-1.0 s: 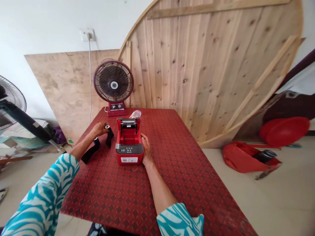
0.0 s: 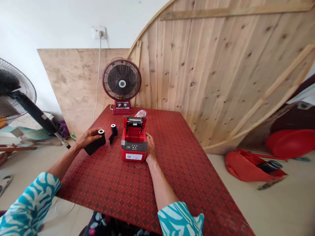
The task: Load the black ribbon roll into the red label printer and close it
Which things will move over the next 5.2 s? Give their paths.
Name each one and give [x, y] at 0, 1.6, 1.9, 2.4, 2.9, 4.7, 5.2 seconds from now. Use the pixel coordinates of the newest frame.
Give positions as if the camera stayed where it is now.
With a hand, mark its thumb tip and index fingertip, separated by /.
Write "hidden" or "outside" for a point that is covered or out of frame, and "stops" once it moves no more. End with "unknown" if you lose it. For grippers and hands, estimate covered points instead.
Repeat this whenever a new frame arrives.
black ribbon roll with white core: [102, 136] [137, 140] [137, 140] [136, 140] [133, 141] hidden hidden
left hand: [103, 136]/[105, 130] [133, 149]/[133, 141] [132, 143]/[134, 143] [130, 153]/[134, 152] [128, 153]/[133, 153] [124, 140]/[125, 133] [123, 142]/[124, 133]

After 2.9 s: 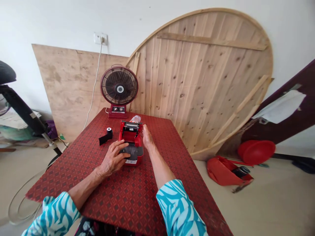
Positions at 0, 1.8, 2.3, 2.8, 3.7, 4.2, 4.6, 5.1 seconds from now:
black ribbon roll with white core: [130, 145] hidden hidden [131, 145] [132, 141] [136, 141] [144, 139] [105, 127]
left hand: [125, 157]/[130, 156] [121, 144]/[122, 136] [120, 145]/[121, 136] [120, 145]/[120, 136] [131, 138]/[135, 140] [129, 143]/[131, 144] [129, 139]/[133, 135] [98, 127]/[93, 119]

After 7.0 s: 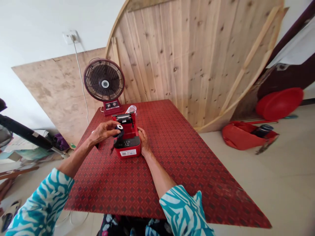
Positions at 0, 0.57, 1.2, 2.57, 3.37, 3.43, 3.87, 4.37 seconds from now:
black ribbon roll with white core: [120, 132] [127, 134] [127, 137] [125, 142] hidden hidden hidden hidden
left hand: [119, 132]/[120, 126] [128, 137]/[131, 133] [125, 144]/[125, 139] [122, 152]/[126, 150] [118, 136]/[116, 130] [118, 136]/[116, 130] [116, 136]/[117, 131] [116, 142]/[118, 130]
right hand: [139, 131]/[136, 128] [138, 131]/[136, 128] [139, 131]/[136, 128] [136, 124]/[135, 127] [137, 129]/[136, 125] stops

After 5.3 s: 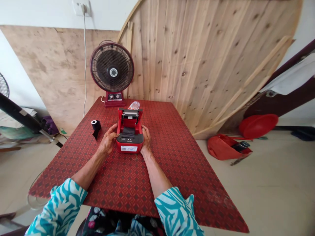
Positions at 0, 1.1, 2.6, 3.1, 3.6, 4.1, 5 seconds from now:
black ribbon roll with white core: [129, 132] [129, 126] [109, 123] stops
black ribbon roll with white core: [95, 125] [95, 125] [95, 125] [96, 125] [98, 121] [130, 128] [132, 133]
left hand: [118, 135]/[119, 124] [127, 131]/[130, 129] [104, 122]/[109, 116] [97, 127]/[93, 122] [98, 122]/[98, 116] [132, 128]/[134, 125] [125, 134]/[125, 127]

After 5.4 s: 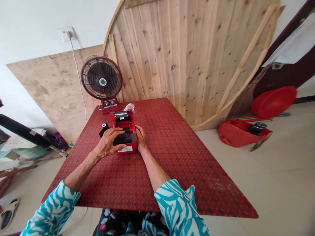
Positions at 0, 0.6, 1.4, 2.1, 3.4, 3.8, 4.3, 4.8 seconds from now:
black ribbon roll with white core: [124, 134] [124, 134] [124, 134] hidden hidden hidden [124, 129] [125, 127]
left hand: [126, 144]/[125, 132] [122, 140]/[124, 140] [122, 147]/[125, 147] [116, 144]/[119, 139] [113, 137]/[114, 129] [113, 138]/[115, 131] [113, 138]/[115, 130] [123, 133]/[125, 129]

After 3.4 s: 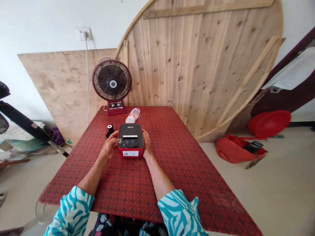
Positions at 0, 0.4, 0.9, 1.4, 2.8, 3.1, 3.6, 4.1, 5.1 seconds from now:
black ribbon roll with white core: [110, 130] [110, 130] [110, 130] [110, 130] [110, 130] [110, 130] [112, 128] [119, 129] [132, 136]
black ribbon roll with white core: hidden hidden [131, 132] [133, 131] [100, 136] [102, 135] [106, 135] stops
left hand: [120, 140]/[121, 132] [120, 141]/[121, 133] [120, 140]/[121, 132] [130, 136]/[132, 133] [99, 136]/[97, 133] [100, 136]/[100, 130] [110, 129]/[109, 127] [117, 128]/[119, 123] [131, 132]/[132, 131]

